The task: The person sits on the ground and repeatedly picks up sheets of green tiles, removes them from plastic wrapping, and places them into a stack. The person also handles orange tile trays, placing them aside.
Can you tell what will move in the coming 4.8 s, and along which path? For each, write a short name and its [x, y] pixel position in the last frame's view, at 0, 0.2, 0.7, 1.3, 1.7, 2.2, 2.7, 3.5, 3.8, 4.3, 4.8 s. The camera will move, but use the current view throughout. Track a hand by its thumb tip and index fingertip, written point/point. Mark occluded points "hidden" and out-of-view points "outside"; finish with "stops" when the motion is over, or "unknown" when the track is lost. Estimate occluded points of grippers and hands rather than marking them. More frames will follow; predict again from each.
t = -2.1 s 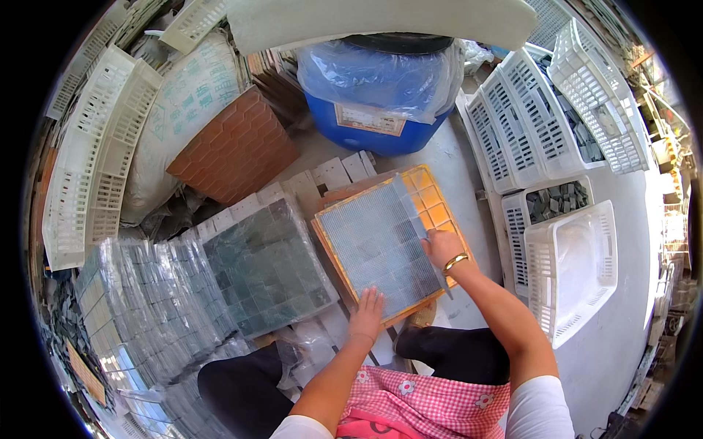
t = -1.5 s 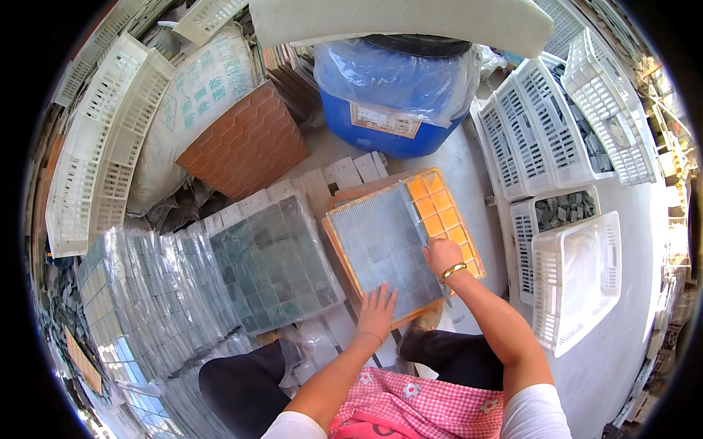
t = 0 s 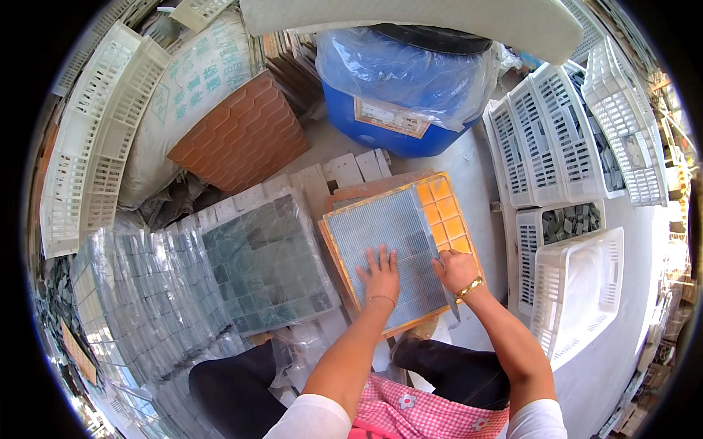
green mosaic tile sheet: [387, 252] [388, 252] [384, 260] [373, 258] [377, 251] [366, 254] [377, 265] [366, 260] [360, 267] [361, 275] [361, 297]
left hand: [397, 287]/[391, 250] [389, 277]/[393, 251] [397, 283]/[391, 247] [380, 289]/[377, 265] [395, 293]/[382, 257] [388, 289]/[384, 256] [385, 306]/[374, 269] [338, 253]/[364, 259] [347, 268]/[345, 270] [345, 284]/[346, 279] [348, 323]/[342, 314]
right hand: [434, 261]/[445, 262] [436, 262]/[447, 263] [421, 267]/[434, 268] [413, 281]/[426, 281] [407, 277]/[419, 279] [405, 298]/[418, 301] [403, 290]/[420, 296] [367, 302]/[380, 303] [357, 300]/[366, 298] [394, 254]/[410, 231] [394, 253]/[410, 231]

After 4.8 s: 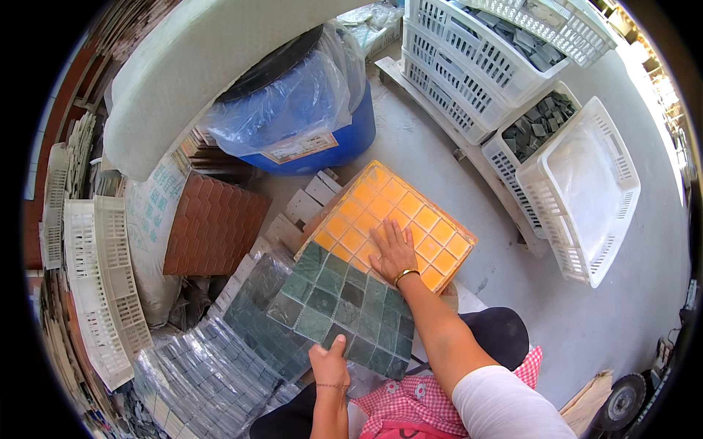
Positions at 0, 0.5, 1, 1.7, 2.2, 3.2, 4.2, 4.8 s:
green mosaic tile sheet: [346, 309] [274, 396] [245, 423] [297, 333] [281, 318] [287, 311] stops
left hand: [344, 336]/[337, 330] [282, 431]/[274, 427] outside [270, 348]/[269, 345] [254, 334]/[254, 332] [275, 339]/[262, 337] [284, 347]/[278, 340] [295, 363]/[298, 363]
right hand: [371, 252]/[374, 225] [375, 247]/[378, 221] [299, 356]/[277, 362] [320, 315]/[325, 306] [298, 299]/[304, 293] [318, 305]/[317, 274] [343, 313]/[337, 287] [355, 327]/[348, 299]

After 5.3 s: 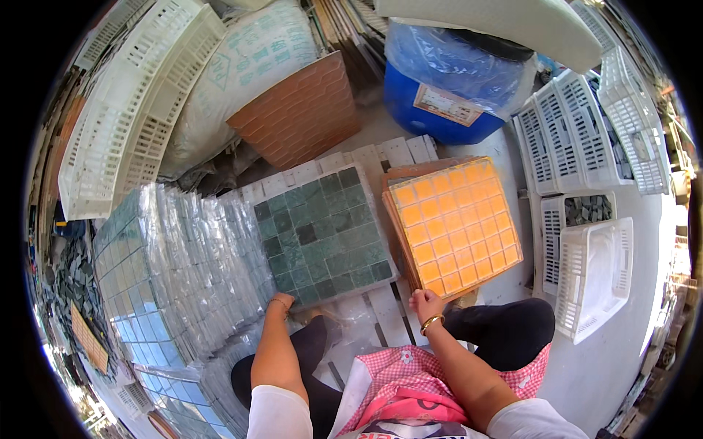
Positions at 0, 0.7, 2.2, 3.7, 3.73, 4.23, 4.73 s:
yellow-orange grid tile tray: [455, 227] [459, 229] [472, 245] [454, 356] [453, 354] [202, 435] outside
left hand: [290, 300]/[287, 300] [295, 289]/[287, 292] [403, 285]/[423, 268] outside/[373, 425] outside/[374, 425] outside outside
right hand: [417, 290]/[416, 292] [434, 291]/[433, 295] [478, 340]/[479, 316] outside/[467, 431] outside/[466, 430] [516, 308]/[523, 279] [521, 275]/[521, 260]

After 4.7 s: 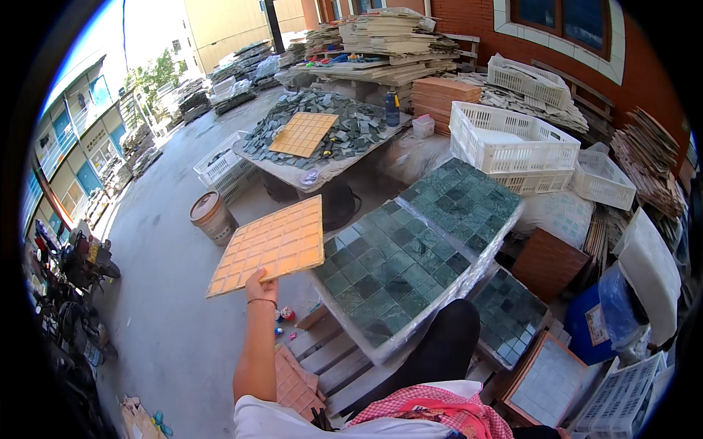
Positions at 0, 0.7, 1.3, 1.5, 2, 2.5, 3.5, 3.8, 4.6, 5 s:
yellow-orange grid tile tray: [270, 245] [289, 308] hidden hidden hidden hidden hidden hidden hidden hidden
clear plastic sheet: hidden hidden hidden hidden [468, 364] [468, 364] [513, 344] [529, 341] [517, 308] [520, 313]
left hand: [262, 268]/[260, 262] [299, 290]/[303, 289] [280, 295]/[284, 292] [259, 269]/[256, 265] [503, 297]/[511, 287] [488, 326]/[490, 325] [504, 347]/[510, 336] [499, 331]/[500, 330] [508, 287]/[512, 278] [508, 295]/[512, 286]
right hand: [553, 423]/[558, 418] [559, 427]/[562, 424] [559, 431]/[556, 431] [559, 435]/[555, 435] [546, 423]/[545, 426] [520, 407]/[520, 409] [524, 352]/[527, 353] [529, 361]/[535, 363] [531, 306]/[536, 303] [481, 336]/[487, 322]

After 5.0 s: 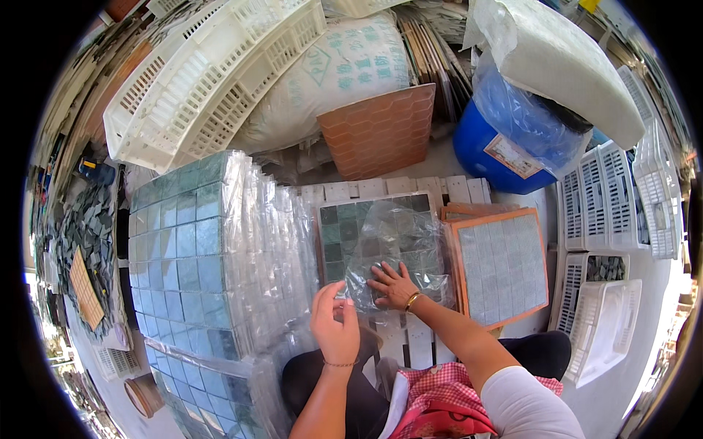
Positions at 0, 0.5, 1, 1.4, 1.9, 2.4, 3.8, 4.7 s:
clear plastic sheet: [395, 252] [382, 256] [379, 251] [379, 251] [411, 252] stops
green mosaic tile sheet: [502, 269] [502, 269] [502, 269] [502, 269] [502, 269] [496, 267] [467, 344] [414, 322]
left hand: [348, 303]/[342, 285] [349, 306]/[344, 290] [349, 305]/[347, 291] [352, 305]/[348, 291] [357, 298]/[355, 285] [361, 291]/[359, 280] [472, 343]/[465, 334] [355, 322]/[347, 313]
right hand: [378, 300]/[368, 280] [380, 300]/[370, 279] [376, 271]/[365, 249] [379, 267]/[370, 244] [517, 266]/[531, 257] [521, 270]/[540, 268] [471, 383]/[473, 360] [463, 331]/[460, 322]

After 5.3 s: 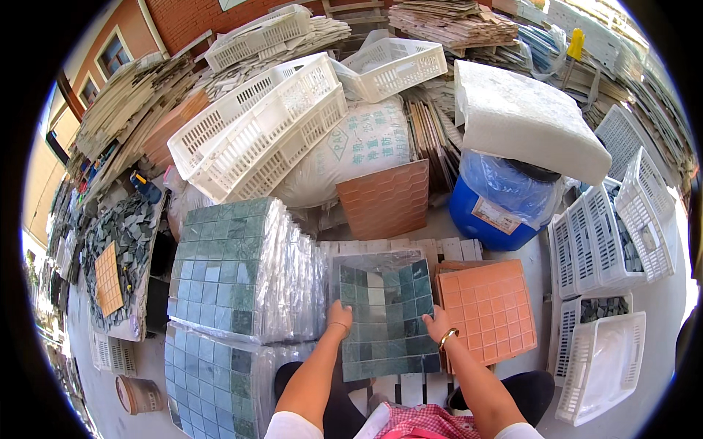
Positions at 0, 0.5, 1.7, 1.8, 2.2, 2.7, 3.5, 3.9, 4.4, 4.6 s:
green mosaic tile sheet: [388, 319] [379, 295] [381, 296] [381, 297] [378, 296] [380, 296] [386, 297] stops
left hand: [350, 307]/[344, 305] [345, 287]/[340, 286] [340, 308]/[328, 298] [339, 309]/[328, 300] [341, 314]/[328, 309] [341, 316]/[328, 308] [388, 363]/[393, 353] [421, 413]/[429, 397] [405, 408]/[405, 398] [411, 404]/[411, 394]
right hand: [425, 316]/[429, 311] [414, 294]/[419, 290] [424, 313]/[433, 295] [428, 315]/[434, 298] [423, 331]/[434, 308] [432, 339]/[435, 321] [478, 365]/[479, 364] [461, 362]/[459, 362] [474, 352]/[468, 352] [480, 345]/[479, 341]

